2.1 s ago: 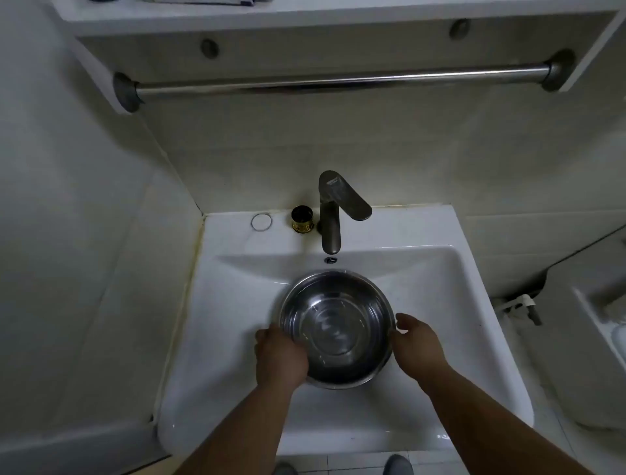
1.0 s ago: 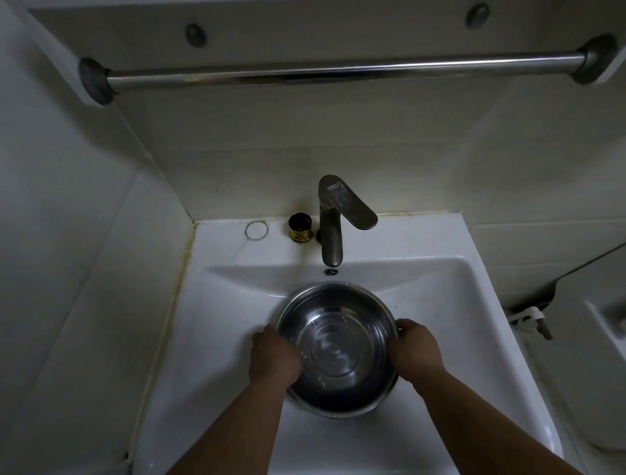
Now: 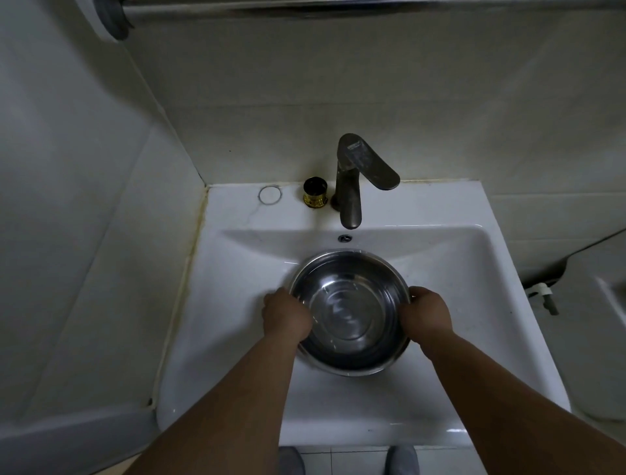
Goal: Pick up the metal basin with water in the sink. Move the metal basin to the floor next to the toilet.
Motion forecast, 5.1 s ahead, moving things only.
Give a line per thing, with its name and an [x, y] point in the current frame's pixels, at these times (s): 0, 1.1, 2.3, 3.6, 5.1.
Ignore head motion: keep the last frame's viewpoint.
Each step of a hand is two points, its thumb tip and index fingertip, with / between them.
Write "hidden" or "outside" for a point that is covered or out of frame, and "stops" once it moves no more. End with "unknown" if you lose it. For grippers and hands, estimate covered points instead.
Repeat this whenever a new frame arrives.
round stainless steel basin: [349, 312] [347, 321] [366, 329] [426, 353] outside
left hand: [297, 308]/[287, 302] [279, 323]/[291, 316] [277, 337]/[294, 317] [284, 353]/[316, 332] [566, 318]/outside
right hand: [410, 309]/[398, 305] [415, 320]/[399, 309] [452, 314]/[438, 309] [561, 338]/[537, 327] outside

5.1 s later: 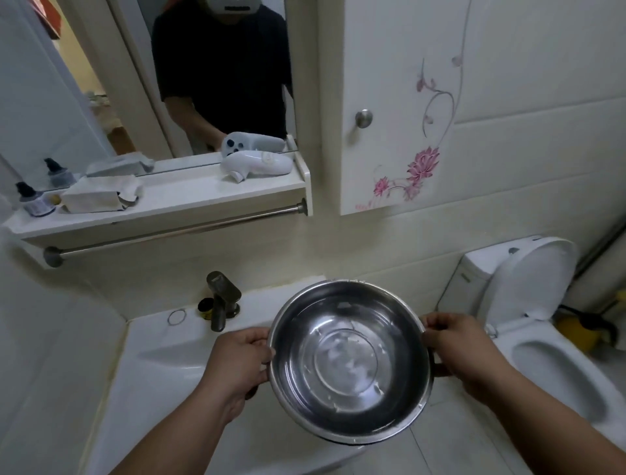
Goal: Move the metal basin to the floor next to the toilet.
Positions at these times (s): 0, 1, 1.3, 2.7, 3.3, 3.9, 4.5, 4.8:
round stainless steel basin: [350, 361] [441, 348] [476, 335] [495, 322] [463, 355] [432, 367] [415, 369] [413, 373]
left hand: [271, 355]/[284, 339] [362, 331]/[380, 320] [400, 333]/[412, 317] [445, 337]/[447, 317] [426, 369]/[431, 349] [402, 379]/[407, 364] [389, 377]/[391, 366] [385, 381]/[391, 371]
right hand: [425, 345]/[413, 344] [522, 346]/[508, 343] [551, 320]/[549, 324] [532, 298]/[532, 302] [489, 333]/[489, 336] [455, 349]/[457, 354] [439, 355]/[437, 356] [437, 361]/[435, 361]

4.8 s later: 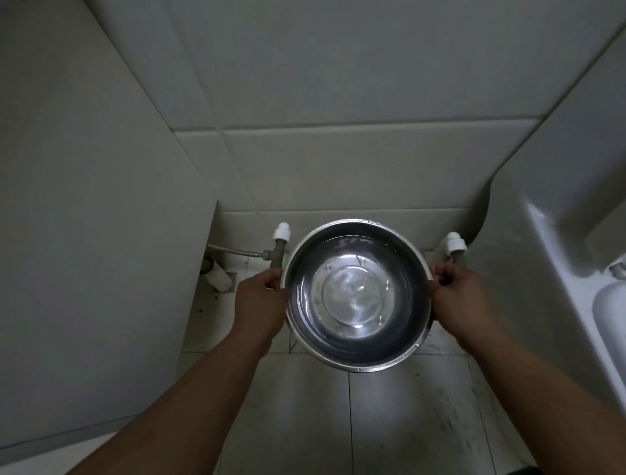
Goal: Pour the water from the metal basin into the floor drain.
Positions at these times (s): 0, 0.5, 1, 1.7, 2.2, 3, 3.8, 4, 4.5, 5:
round stainless steel basin: [358, 295] [346, 313] [340, 326] [330, 332] [332, 332] [325, 326] [325, 327] [326, 326] [326, 325] [321, 323]
left hand: [287, 293]/[301, 275] [285, 309]/[295, 296] [284, 332]/[292, 323] [278, 351]/[284, 349] [281, 349]/[288, 347] [277, 320]/[287, 333] [280, 322]/[288, 334] [281, 321]/[289, 332] [280, 320]/[289, 331] [274, 317]/[284, 330]
right hand: [430, 285]/[426, 286] [408, 305]/[403, 305] [398, 307]/[398, 312] [385, 305]/[381, 307] [387, 323]/[372, 299] [381, 322]/[367, 305] [380, 322]/[365, 309] [381, 322]/[366, 308] [381, 320]/[365, 308] [378, 317]/[361, 309]

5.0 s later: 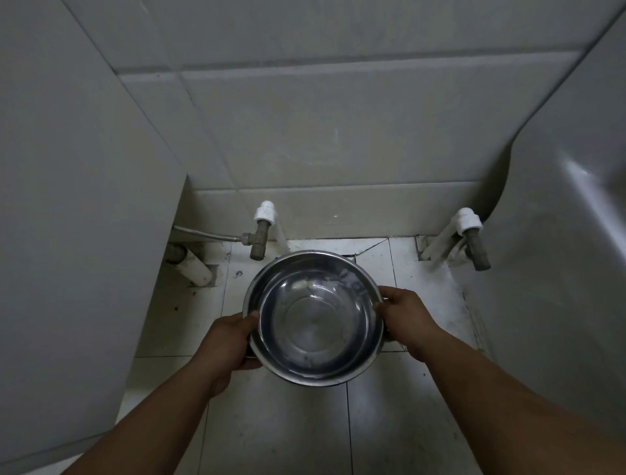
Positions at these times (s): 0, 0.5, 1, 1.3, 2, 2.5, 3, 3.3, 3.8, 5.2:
round stainless steel basin: [313, 317] [310, 316] [305, 314] stops
left hand: [257, 312]/[269, 328] [250, 309]/[264, 324] [246, 306]/[260, 319] [244, 306]/[258, 320] [243, 306]/[257, 320] [242, 303]/[257, 317] [242, 301]/[258, 316] [242, 300]/[256, 313] [241, 299]/[253, 312] [242, 295]/[253, 309]
right hand: [380, 309]/[359, 300] [375, 309]/[357, 298] [371, 308]/[352, 299] [367, 307]/[350, 298] [364, 310]/[349, 302] stops

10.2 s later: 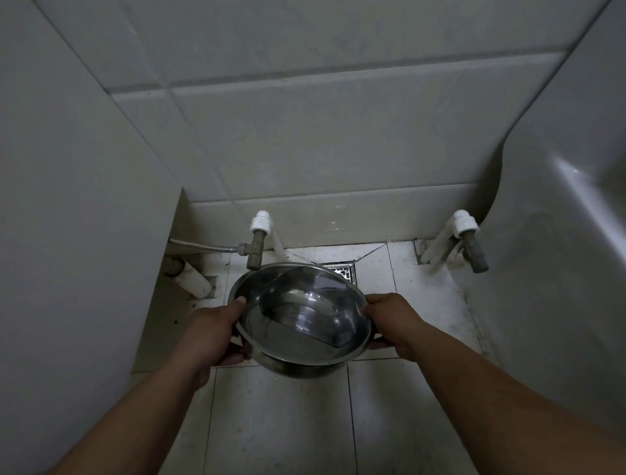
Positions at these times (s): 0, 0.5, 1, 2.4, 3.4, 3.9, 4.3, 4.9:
round stainless steel basin: [300, 319] [301, 319] [301, 318] [304, 319] [316, 318] [322, 318] [325, 314] [324, 310]
left hand: [243, 297]/[250, 319] [244, 297]/[250, 322] [242, 295]/[248, 320] [247, 294]/[251, 319] [260, 289]/[265, 312] [263, 288]/[269, 307] [270, 282]/[275, 303] [271, 271]/[274, 294]
right hand: [367, 319]/[350, 313] [366, 318]/[350, 315] [365, 319]/[349, 315] [369, 321]/[353, 320] [380, 320]/[363, 321] [386, 319]/[369, 321] stops

